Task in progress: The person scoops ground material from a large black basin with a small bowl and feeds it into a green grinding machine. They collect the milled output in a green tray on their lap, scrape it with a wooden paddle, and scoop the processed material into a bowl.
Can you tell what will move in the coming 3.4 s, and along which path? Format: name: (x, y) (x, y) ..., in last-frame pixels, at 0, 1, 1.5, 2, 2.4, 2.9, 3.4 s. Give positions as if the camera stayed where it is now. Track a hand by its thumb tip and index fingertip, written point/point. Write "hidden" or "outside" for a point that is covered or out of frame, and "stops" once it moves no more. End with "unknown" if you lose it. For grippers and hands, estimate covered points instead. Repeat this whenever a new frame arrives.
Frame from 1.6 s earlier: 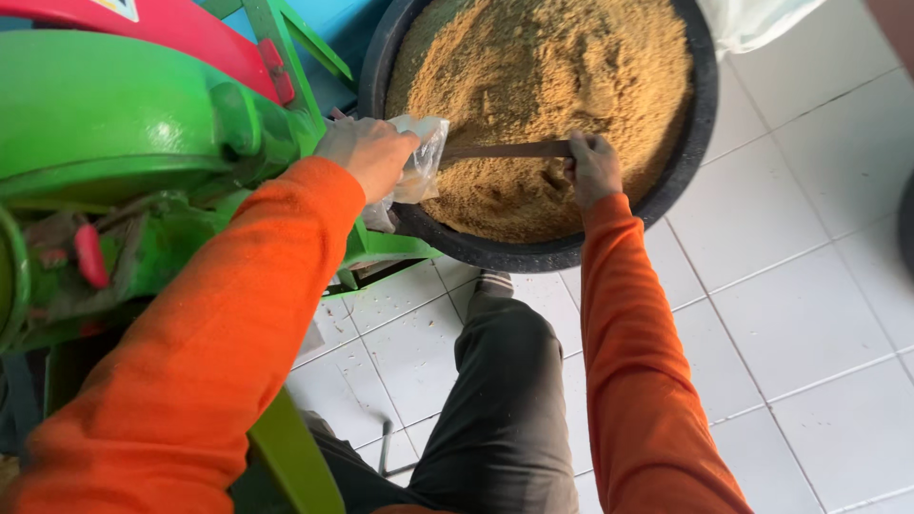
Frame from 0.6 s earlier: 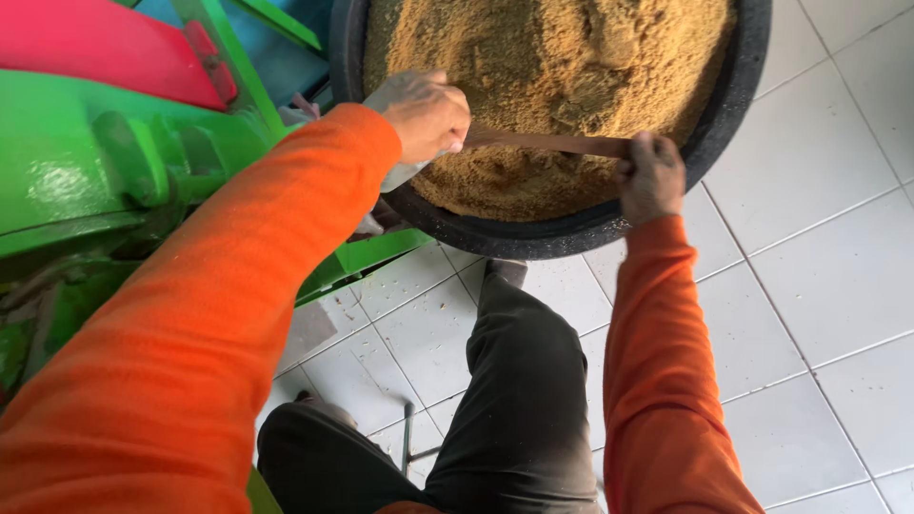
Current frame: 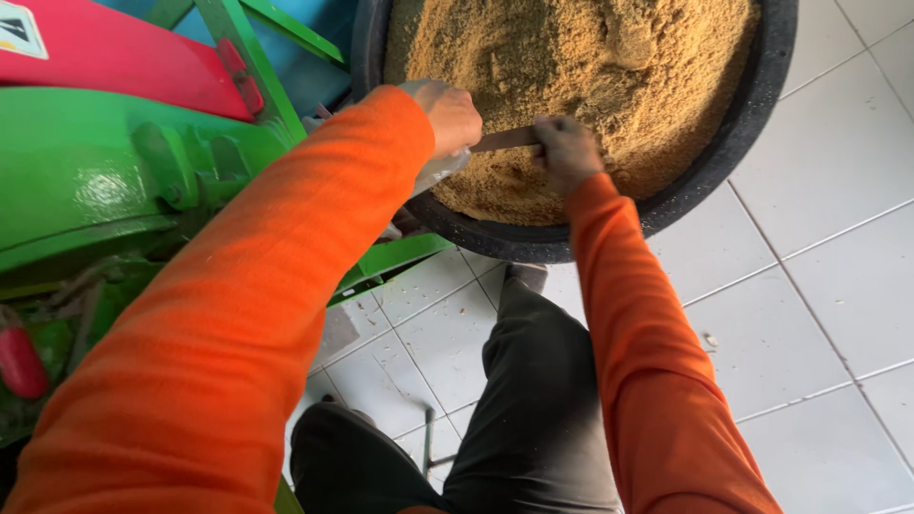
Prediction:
wooden paddle: (488, 141) (525, 134) (548, 144) (509, 210) (512, 194) (495, 212) (558, 177)
clear plastic bag sleeve: (436, 168) (435, 164) (423, 167) (419, 167) (417, 169) (423, 168) (388, 220)
left hand: (451, 148)/(453, 146) (461, 119)/(466, 118) (453, 125)/(463, 106) (433, 112)/(460, 85) (439, 107)/(469, 91) (413, 180)/(434, 139) outside/(328, 513)
right hand: (528, 93)/(522, 108) (581, 99)/(574, 103) (637, 133)/(637, 133) (568, 206)/(572, 197) (567, 198)/(576, 190) (524, 223)/(533, 203) (590, 204)/(558, 157)

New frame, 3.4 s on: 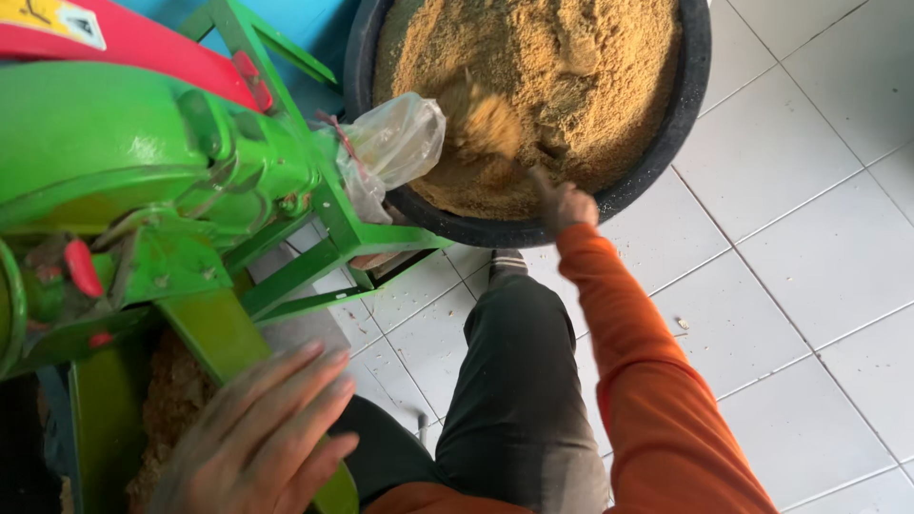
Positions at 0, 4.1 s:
wooden paddle: (528, 168) (558, 71)
right hand: (558, 191)/(528, 151) (575, 93)/(579, 76)

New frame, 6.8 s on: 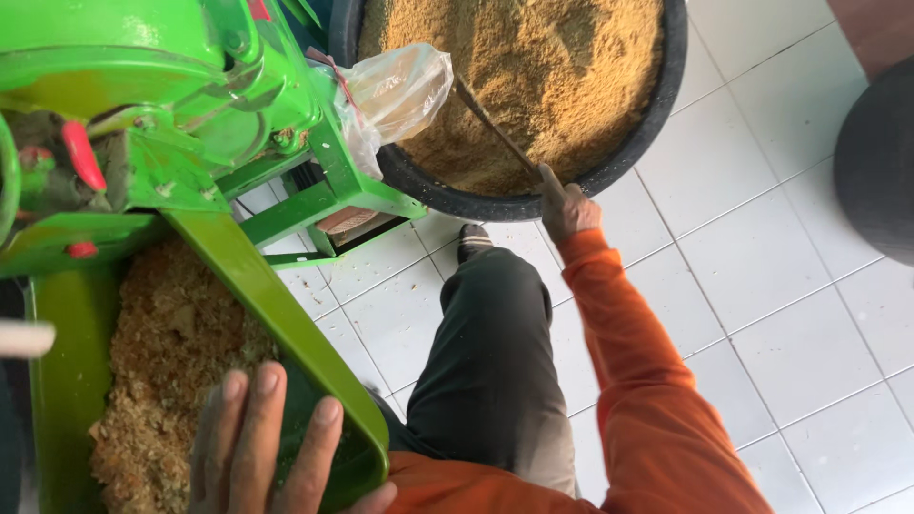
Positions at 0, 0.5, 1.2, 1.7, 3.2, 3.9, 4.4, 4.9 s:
wooden paddle: (500, 136) (511, 163) (421, 430) outside (131, 451) outside (149, 477) (229, 472)
left hand: (387, 482)/(331, 402) (392, 470)/(333, 386) (162, 433)/(159, 408) (187, 414)/(184, 402) (143, 431)/(145, 437) (175, 366)/(177, 375) (165, 368)/(166, 381) (176, 338)/(179, 350)
right hand: (539, 183)/(540, 159) (552, 207)/(543, 180) outside/(578, 508) outside (249, 510)/outside outside outside outside

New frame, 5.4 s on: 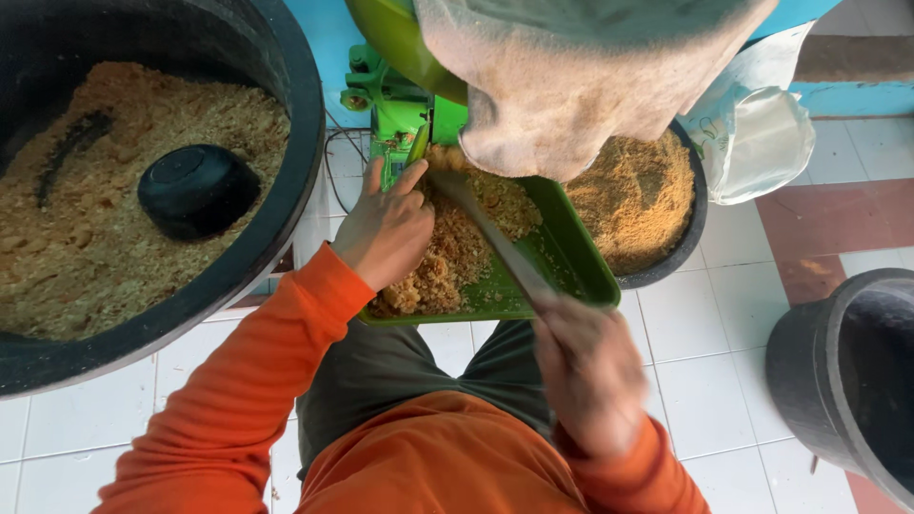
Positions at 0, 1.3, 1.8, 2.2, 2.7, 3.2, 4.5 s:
wooden paddle: (506, 253) hidden hidden hidden (494, 221) (536, 247) (623, 318)
left hand: (409, 229)/(405, 233) (468, 212)/(450, 204) (466, 201)/(459, 184) (463, 217)/(454, 207) (407, 265)/(398, 276) (395, 268)/(387, 279) (454, 190)/(461, 167)

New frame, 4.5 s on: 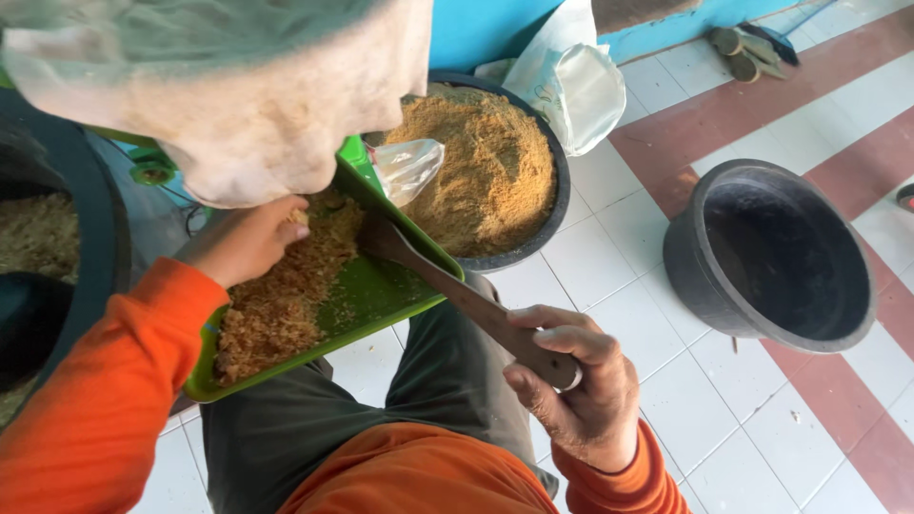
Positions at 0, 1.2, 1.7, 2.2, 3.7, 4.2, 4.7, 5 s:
wooden paddle: (468, 300) (463, 292) (366, 278) (327, 283) (373, 272) (328, 273) (335, 278) (350, 269)
left hand: (302, 231)/(302, 206) (287, 204)/(314, 164) (264, 194)/(290, 158) (255, 200)/(276, 187) (251, 281)/(237, 293) (256, 280)/(248, 291) (300, 325)/(310, 324) (275, 308)/(267, 312)
right hand: (516, 373)/(553, 342) (518, 343)/(552, 314) (416, 328)/(438, 314) (382, 347)/(394, 328) (410, 306)/(417, 299) (400, 323)/(409, 313) (391, 317)/(406, 309) (395, 315)/(401, 305)

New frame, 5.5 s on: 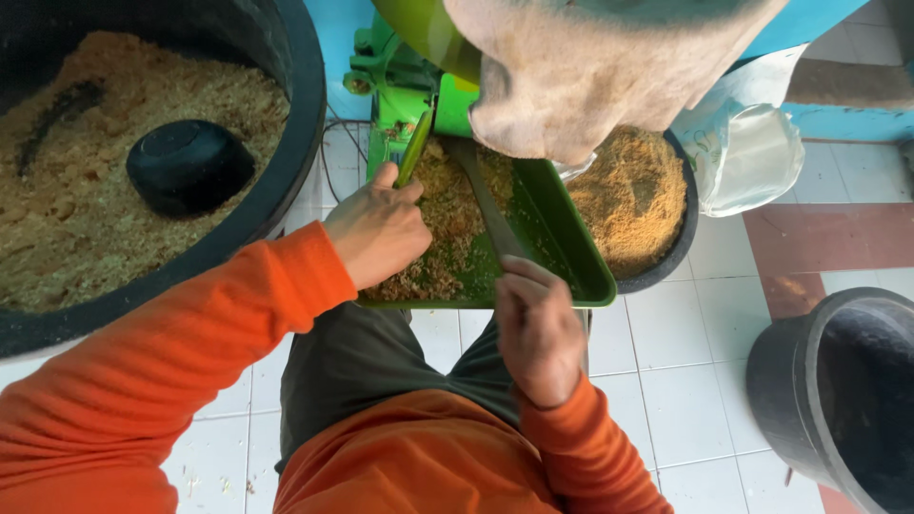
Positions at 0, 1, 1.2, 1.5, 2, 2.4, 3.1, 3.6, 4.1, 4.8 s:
wooden paddle: (494, 221) (546, 298) (519, 287) (518, 293) (562, 310) (509, 284) (525, 227) (591, 316) (599, 311) (607, 314)
left hand: (401, 240)/(386, 249) (420, 155)/(408, 155) (417, 146)/(403, 155) (403, 165)/(402, 172) (451, 152)/(478, 141) (410, 137)/(436, 133) (428, 255)/(436, 245) (555, 109)/(575, 105) (455, 154)/(468, 133) (489, 133)/(502, 99)
right hand: (517, 297)/(532, 296) (616, 386)/(646, 387) (569, 373)/(596, 374) (571, 387)/(595, 383) (624, 393)/(649, 394) (542, 355)/(569, 348) (545, 296)/(564, 289) (670, 412)/(693, 411) (672, 398)/(697, 402) (643, 391)/(673, 401)

